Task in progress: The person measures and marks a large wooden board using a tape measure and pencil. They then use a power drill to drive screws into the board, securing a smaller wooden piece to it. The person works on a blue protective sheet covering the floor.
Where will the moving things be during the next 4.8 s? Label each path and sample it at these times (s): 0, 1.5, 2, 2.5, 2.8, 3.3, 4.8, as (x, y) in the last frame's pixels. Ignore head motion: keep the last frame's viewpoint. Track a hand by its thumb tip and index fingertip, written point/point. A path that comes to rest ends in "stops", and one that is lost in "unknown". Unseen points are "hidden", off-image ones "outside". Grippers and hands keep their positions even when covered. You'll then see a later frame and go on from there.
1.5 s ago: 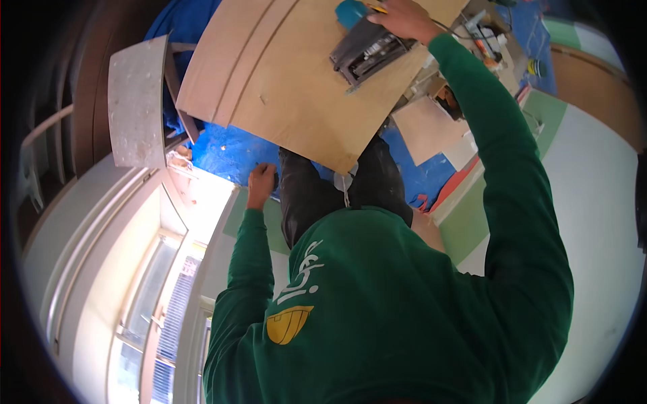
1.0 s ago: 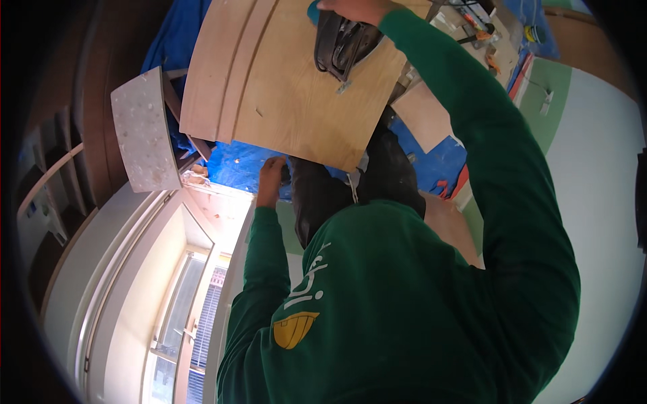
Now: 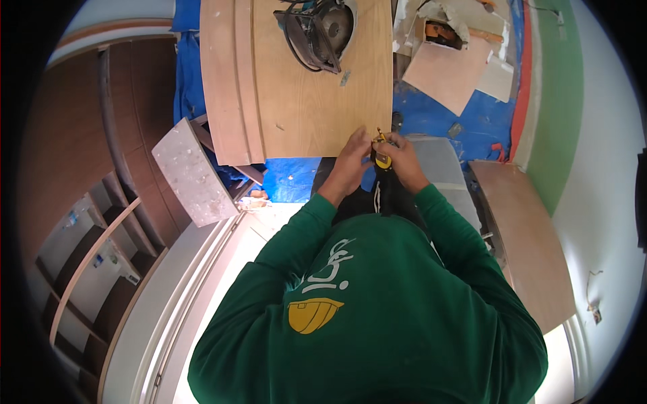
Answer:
teal and grey circular saw: (318, 33) (324, 59) (326, 59) (329, 59) (330, 58) (337, 55) (340, 14)
yellow and black tape measure: (382, 158) (447, 147) (438, 107) (442, 95) (446, 99) (453, 120) (452, 131)
left hand: (366, 137)/(364, 129) (326, 74)/(324, 71) (315, 38)/(313, 44) (321, 43)/(314, 46) (321, 42)/(315, 46) (310, 35)/(313, 36) (303, 30)/(310, 30)
right hand: (376, 145)/(374, 141) (440, 143)/(447, 146) (437, 106)/(444, 108) (439, 96)/(448, 99) (440, 98)/(450, 100) (440, 102)/(454, 110) (438, 109)/(447, 121)

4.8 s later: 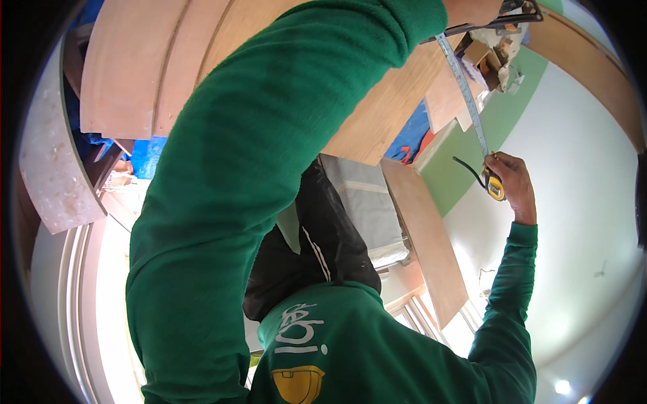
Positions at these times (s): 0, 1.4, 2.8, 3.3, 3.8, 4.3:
left hand: outside outside outside (482, 8)/outside stops

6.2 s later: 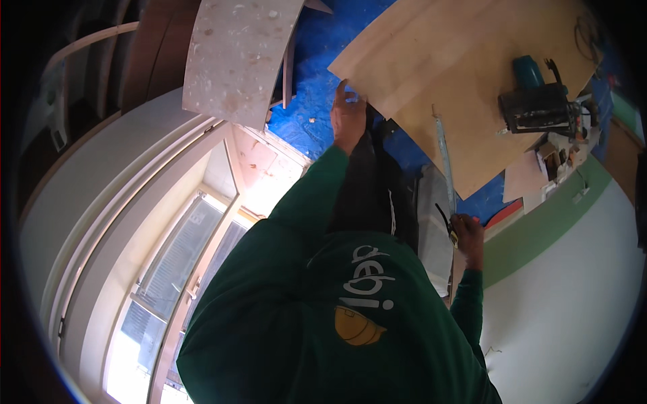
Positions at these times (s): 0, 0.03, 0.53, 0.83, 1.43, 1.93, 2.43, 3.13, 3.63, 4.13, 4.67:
yellow and black tape measure: (454, 234) (453, 233) (442, 224) (418, 210) (243, 134) (214, 80) (291, 57) (298, 58) (302, 62) stops
yellow and black pencil: hidden hidden hidden hidden hidden (351, 104) (365, 80) (369, 78) stops
left hand: (363, 99)/(346, 85) (364, 98)/(346, 83) (370, 102)/(358, 87) (384, 138)/(381, 127) (261, 107)/(263, 118) (249, 78)/(236, 79) (326, 62)/(324, 64) (333, 62)/(319, 61) (334, 61)/(325, 60) stops
right hand: (455, 218)/(453, 221) (455, 218)/(453, 221) (443, 216)/(441, 220) (422, 191)/(418, 192) (312, 137)/(314, 135) (339, 106)/(342, 106) (354, 77)/(358, 74) stops

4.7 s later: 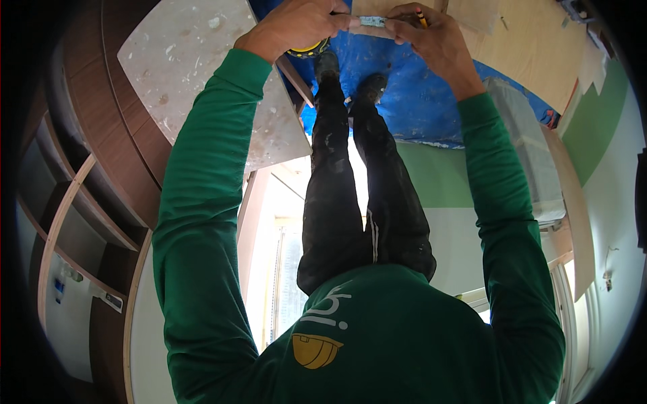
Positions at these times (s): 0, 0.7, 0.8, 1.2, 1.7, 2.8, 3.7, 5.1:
yellow and black tape measure: (308, 47) (322, 48) (327, 42) (355, 24) (358, 21) (367, 21) stops
yellow and black pencil: (422, 19) (429, 17) (429, 17) (431, 41) (433, 80) (418, 45) (415, 43) (424, 39)
left hand: (347, 22)/(332, 25) (349, 26)/(340, 22) (349, 26)/(342, 18) (345, 24)/(346, 18) (346, 23)/(340, 22) (355, 24)/(344, 23) (353, 24)/(342, 23) (342, 26)/(340, 20)
right hand: (392, 23)/(388, 19) (403, 17)/(395, 15) (404, 15)/(396, 14) (427, 19)/(404, 29) (406, 60)/(408, 50) (392, 39)/(393, 30) (390, 38)/(393, 30) (402, 27)/(397, 14)

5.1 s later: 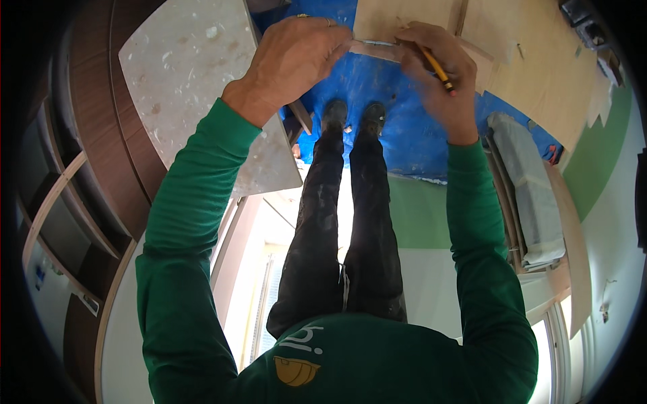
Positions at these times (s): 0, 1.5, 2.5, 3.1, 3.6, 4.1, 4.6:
yellow and black pencil: (435, 66) (431, 63) (451, 76) (433, 71) stops
right hand: (411, 50)/(407, 34) (401, 50)/(402, 42) (421, 59)/(425, 50) (409, 64)/(414, 59) stops

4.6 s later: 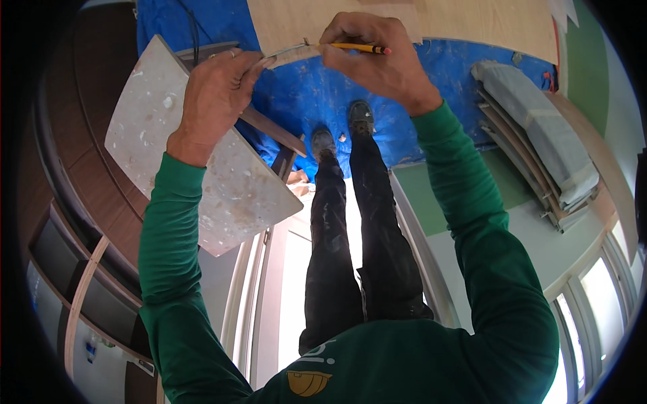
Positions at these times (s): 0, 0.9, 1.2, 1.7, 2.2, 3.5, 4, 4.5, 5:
yellow and black tape measure: (283, 52) (274, 322) (281, 317) (266, 285) (198, 239) hidden hidden hidden hidden
left hand: (261, 64)/(261, 58) (268, 302)/(271, 306) (276, 298)/(278, 301) (252, 261)/(262, 268) (189, 214)/(195, 218) unknown
right hand: (327, 51)/(331, 46) (408, 169)/(412, 165) (461, 254)/(462, 256) (461, 144)/(456, 151) (420, 106)/(424, 118) outside unknown

